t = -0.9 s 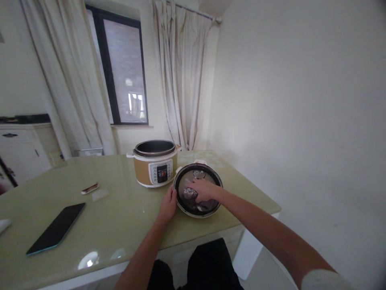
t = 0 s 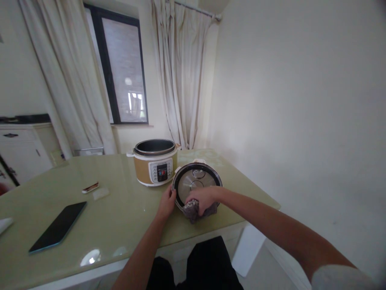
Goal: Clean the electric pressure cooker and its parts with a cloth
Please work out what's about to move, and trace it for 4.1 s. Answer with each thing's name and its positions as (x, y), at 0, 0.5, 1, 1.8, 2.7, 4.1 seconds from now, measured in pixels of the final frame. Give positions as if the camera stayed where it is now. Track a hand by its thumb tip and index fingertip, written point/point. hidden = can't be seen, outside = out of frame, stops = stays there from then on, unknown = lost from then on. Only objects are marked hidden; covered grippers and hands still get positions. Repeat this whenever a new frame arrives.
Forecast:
gray patterned cloth: (198, 209) (213, 165) (182, 167) (202, 206) (191, 193) (189, 172)
left hand: (177, 188)/(179, 183) (178, 189)/(181, 184) (175, 190)/(177, 182) (175, 188)/(177, 180) (174, 188)/(176, 181) (188, 175)/(194, 169)
right hand: (200, 216)/(188, 210) (208, 178)/(206, 181) (177, 178)/(177, 180) (199, 211)/(192, 202) (185, 204)/(180, 187) (214, 188)/(212, 183)

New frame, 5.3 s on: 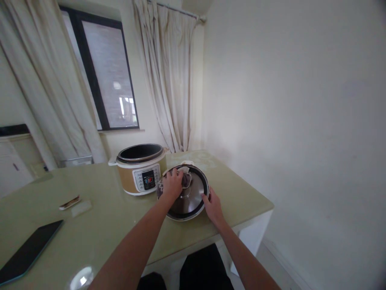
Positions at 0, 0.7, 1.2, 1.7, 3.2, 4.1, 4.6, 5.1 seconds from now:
gray patterned cloth: (178, 180) (166, 193) (182, 182) (184, 201) (187, 199) (193, 197) (177, 184) (194, 193)
left hand: (180, 181)/(181, 173) (176, 200)/(181, 195) (186, 183)/(184, 174) (190, 205)/(192, 197) (191, 201)/(193, 194) (197, 199)/(201, 190) (174, 184)/(178, 179) (200, 191)/(199, 184)

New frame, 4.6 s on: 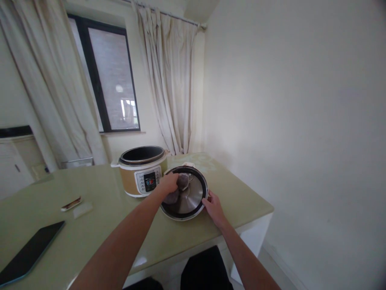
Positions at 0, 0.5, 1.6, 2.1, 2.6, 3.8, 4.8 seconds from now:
round pressure cooker lid: (184, 193) (183, 194) (182, 195) (185, 194) (195, 187) (200, 162) (200, 162)
gray patterned cloth: (177, 187) (194, 196) (196, 201) (177, 200) (166, 182) (165, 199) hidden
left hand: (175, 187)/(179, 182) (201, 194)/(199, 187) (199, 200)/(200, 193) (172, 198)/(181, 192) (157, 186)/(167, 178) (150, 207)/(162, 194) (156, 157)/(150, 163)
right hand: (202, 201)/(199, 194) (203, 202)/(199, 195) (203, 203)/(200, 196) (203, 202)/(201, 196) (213, 194)/(216, 187) (212, 166)/(219, 170) unknown

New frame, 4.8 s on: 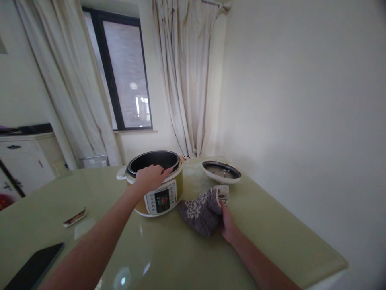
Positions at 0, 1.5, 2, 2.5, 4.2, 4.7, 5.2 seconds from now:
gray patterned cloth: hidden (239, 216) (244, 226) (235, 211) (229, 222) (240, 225) (252, 227)
black and copper inner pot: (154, 167) (194, 222) (196, 225) (197, 232) (192, 236) (210, 251) (210, 240)
left hand: (171, 168)/(163, 174) (222, 246)/(207, 247) (221, 244)/(209, 243) (195, 236)/(190, 238) (221, 255)/(210, 253) outside/(219, 277) (235, 265)/(220, 257)

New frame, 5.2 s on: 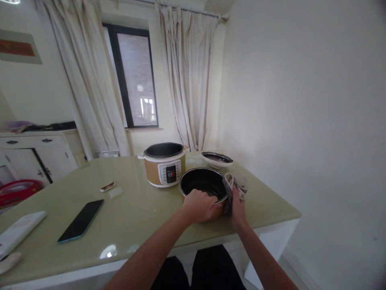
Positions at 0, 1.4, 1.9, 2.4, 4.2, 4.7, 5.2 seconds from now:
gray patterned cloth: (234, 190) (188, 213) (181, 208) (178, 206) hidden (180, 213) (172, 205)
left hand: (218, 205)/(210, 205) (178, 204)/(174, 198) (175, 182)/(175, 180) (171, 187)/(171, 183) unknown
right hand: (234, 187)/(230, 182) (185, 194)/(193, 199) (196, 211)/(210, 209) (194, 209)/(205, 209) (206, 213)/(205, 206) (186, 206)/(192, 204) (196, 214)/(207, 209)

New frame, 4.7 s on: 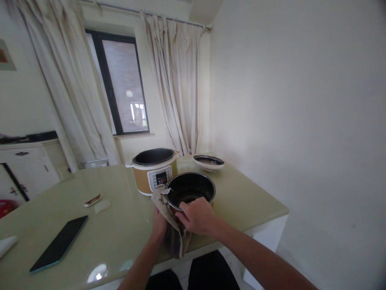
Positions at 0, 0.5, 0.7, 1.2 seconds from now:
gray patterned cloth: (172, 222) (163, 214) (171, 221) (178, 188)
left hand: (166, 201)/(167, 197) (165, 190)/(163, 188) (167, 203)/(163, 196) (176, 184)/(177, 170)
right hand: (177, 214)/(184, 211) (188, 221)/(200, 215) (181, 215)/(192, 211) (187, 209)/(189, 207)

